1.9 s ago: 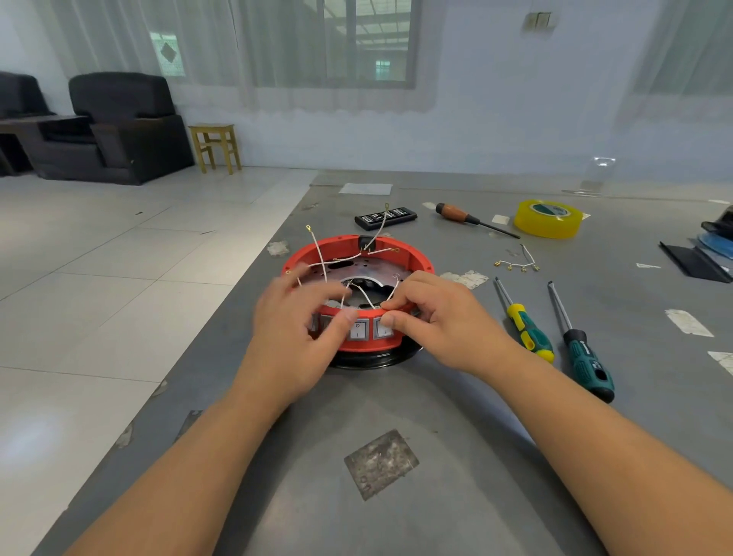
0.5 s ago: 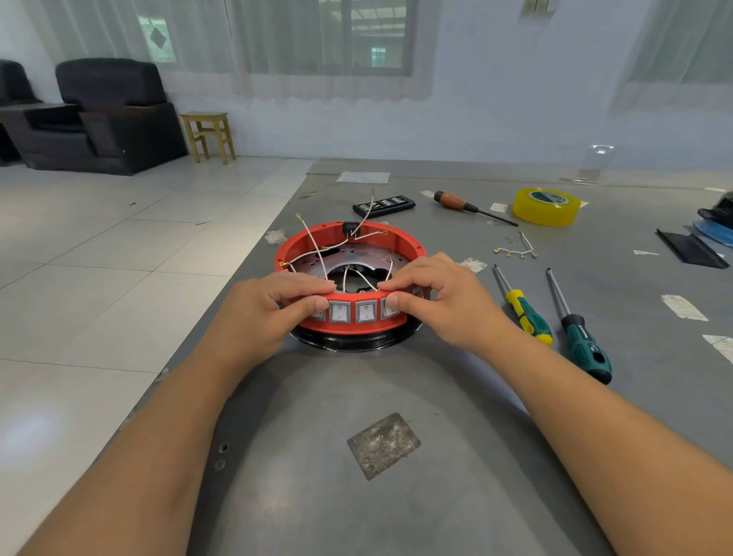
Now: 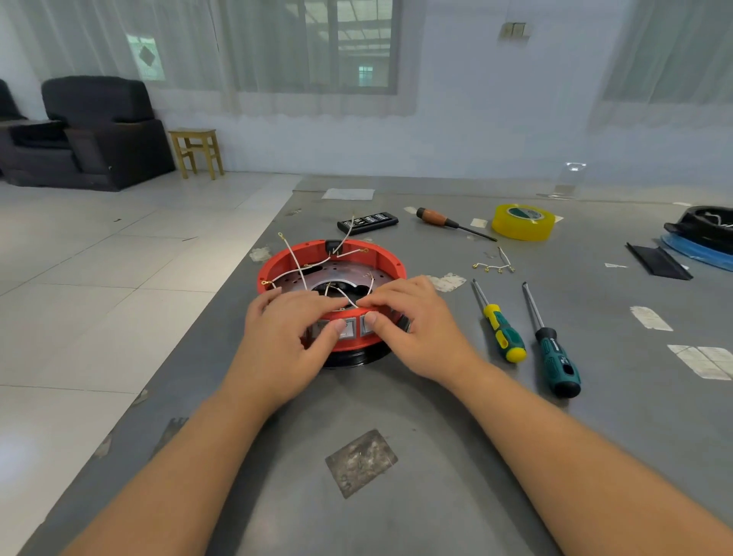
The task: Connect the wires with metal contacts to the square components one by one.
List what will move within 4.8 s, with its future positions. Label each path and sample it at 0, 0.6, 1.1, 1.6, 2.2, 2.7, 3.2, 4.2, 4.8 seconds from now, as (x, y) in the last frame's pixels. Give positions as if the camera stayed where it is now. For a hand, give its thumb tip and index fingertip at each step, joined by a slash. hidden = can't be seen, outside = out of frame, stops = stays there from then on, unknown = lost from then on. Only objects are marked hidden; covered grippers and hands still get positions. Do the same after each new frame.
white wire with brass contacts: (496, 265) (495, 262) (495, 264) (466, 245) (334, 270) (332, 276) (333, 278) (324, 276) (330, 279)
left hand: (337, 320)/(347, 303) (394, 304)/(394, 286) (395, 298)/(396, 279) (389, 303)/(395, 282) (317, 277)/(324, 280) (309, 278)/(316, 277) (320, 287)/(326, 279) (306, 277)/(310, 284) (284, 281)/(264, 270)
right hand: (370, 313)/(362, 302) (499, 267)/(500, 262) (493, 270)/(496, 269) (458, 250)/(460, 251) (334, 279)/(333, 280) (334, 281)/(334, 286) (341, 281)/(335, 272) (325, 271)/(325, 263) (328, 278)/(329, 284)

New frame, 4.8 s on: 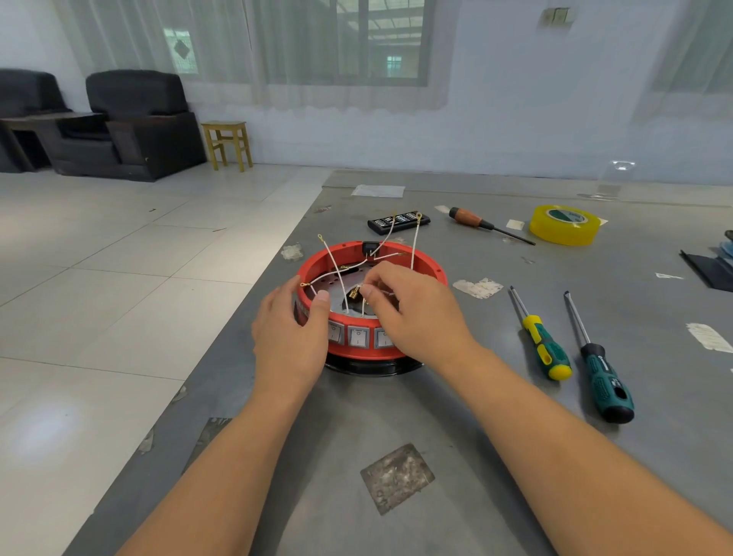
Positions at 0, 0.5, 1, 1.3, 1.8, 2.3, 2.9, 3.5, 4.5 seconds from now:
round red appliance housing with square switches: (369, 305) (377, 273) (383, 253) (380, 252) stops
white wire with brass contacts: (370, 288) (372, 286) (370, 291) (372, 287) (365, 293) (361, 300) (362, 303) stops
left hand: (320, 285)/(299, 272) (332, 288)/(324, 269) (344, 300)/(309, 258) (344, 303)/(307, 262) (346, 302)/(307, 264) (339, 308)/(306, 269) (340, 309)/(304, 267) (339, 308)/(303, 265) (342, 308)/(304, 259)
right hand: (365, 284)/(366, 290) (375, 283)/(373, 285) (380, 286)/(378, 284) (383, 283)/(374, 279) (363, 285)/(364, 288) (360, 292)/(360, 299) (360, 294)/(359, 300) (353, 299)/(356, 305) (363, 300)/(369, 305)

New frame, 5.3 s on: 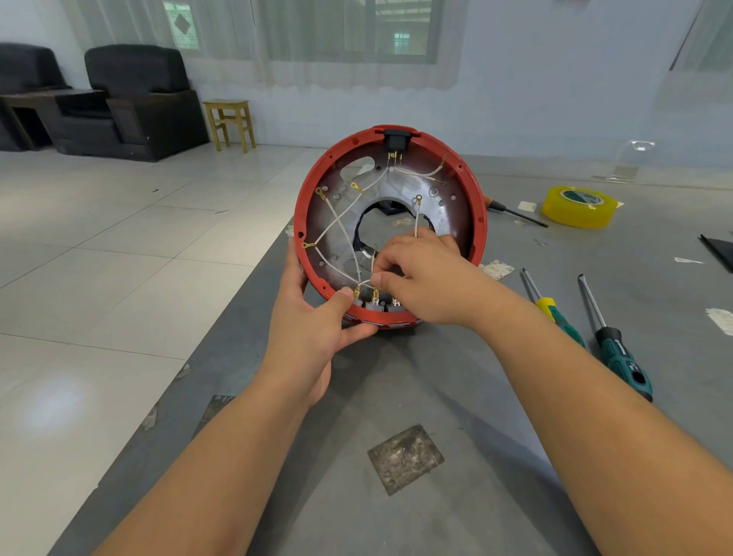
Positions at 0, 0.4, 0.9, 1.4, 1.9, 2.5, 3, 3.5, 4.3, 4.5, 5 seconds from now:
round red appliance housing with square switches: (389, 226) (390, 226) (388, 226) (389, 231) (380, 226) (384, 226) (385, 227) (385, 226) (378, 224) stops
left hand: (354, 292)/(308, 228) (355, 294)/(307, 228) (349, 290)/(302, 234) (358, 284)/(328, 253) (350, 290)/(321, 242) (353, 289)/(317, 238) (353, 289)/(317, 236) (351, 290)/(315, 238) (345, 288)/(311, 240) (339, 287)/(307, 247) (345, 284)/(310, 246)
right hand: (372, 268)/(376, 280) (371, 273)/(376, 283) (369, 278)/(378, 287) (359, 272)/(370, 280) (372, 266)/(368, 271) (373, 286)/(377, 289) (375, 277)/(379, 286) (373, 282)/(380, 291) (378, 271)/(370, 273) (389, 272)/(381, 269) (375, 286)/(378, 285)

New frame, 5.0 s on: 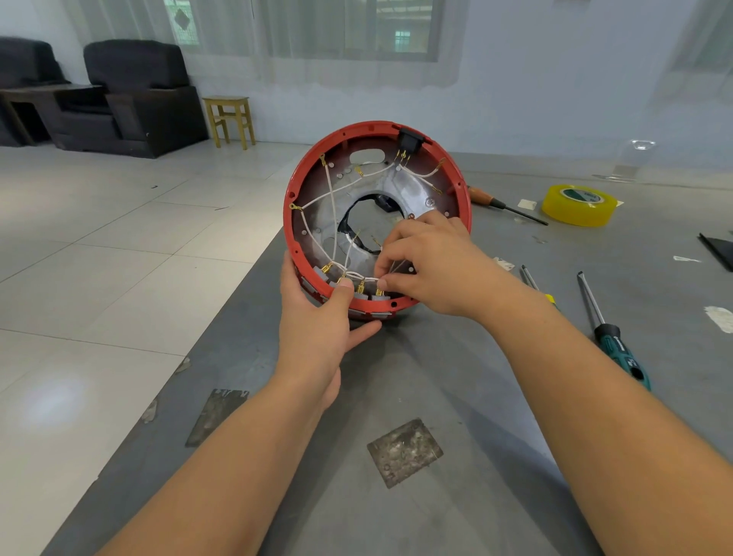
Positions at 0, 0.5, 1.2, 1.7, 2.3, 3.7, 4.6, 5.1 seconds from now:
white wire with brass contacts: (373, 279) (369, 280) (372, 279) (369, 284) (363, 279) (373, 276) (375, 278) (399, 249)
left hand: (346, 279)/(310, 241) (349, 285)/(306, 241) (351, 289)/(295, 236) (347, 292)/(300, 241) (342, 284)/(298, 240) (350, 312)/(347, 263) (310, 259)/(261, 224) (342, 278)/(315, 261)
right hand: (376, 281)/(379, 280) (370, 278)/(372, 278) (376, 271)/(376, 279) (371, 280)/(375, 287) (383, 283)/(387, 250) (383, 309)/(386, 272) (387, 309)/(387, 277) (348, 299)/(367, 272)

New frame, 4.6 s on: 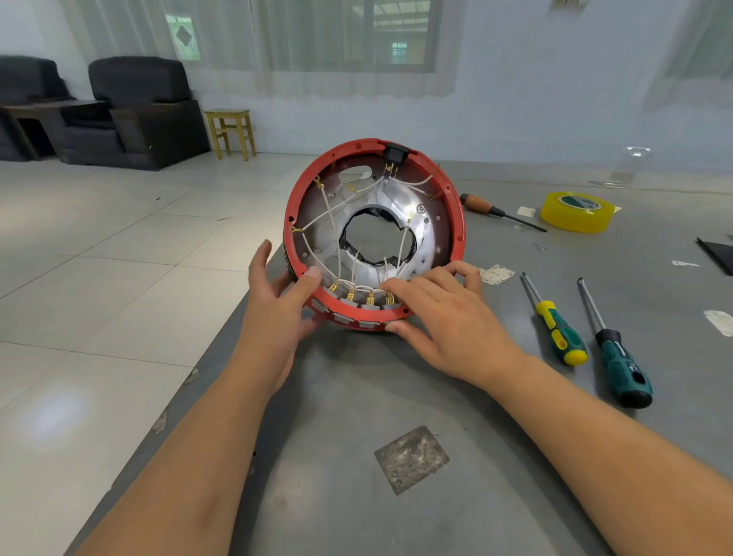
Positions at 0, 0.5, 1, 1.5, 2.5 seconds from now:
round red appliance housing with square switches: (374, 234) (371, 238) (370, 241) (393, 263) (414, 325)
white wire with brass contacts: (379, 288) (402, 259) (403, 254) (428, 315) (428, 315)
teal and black screwdriver: (615, 353) (615, 353) (615, 353) (615, 353) (581, 313)
left hand: (316, 269)/(267, 236) (346, 288)/(319, 271) (344, 285)/(321, 274) (339, 279)/(315, 252) (350, 308)/(316, 273)
right hand: (391, 318)/(391, 287) (353, 309)/(371, 282) (355, 310)/(370, 271) (461, 280)/(468, 255) (551, 329)/(579, 337)

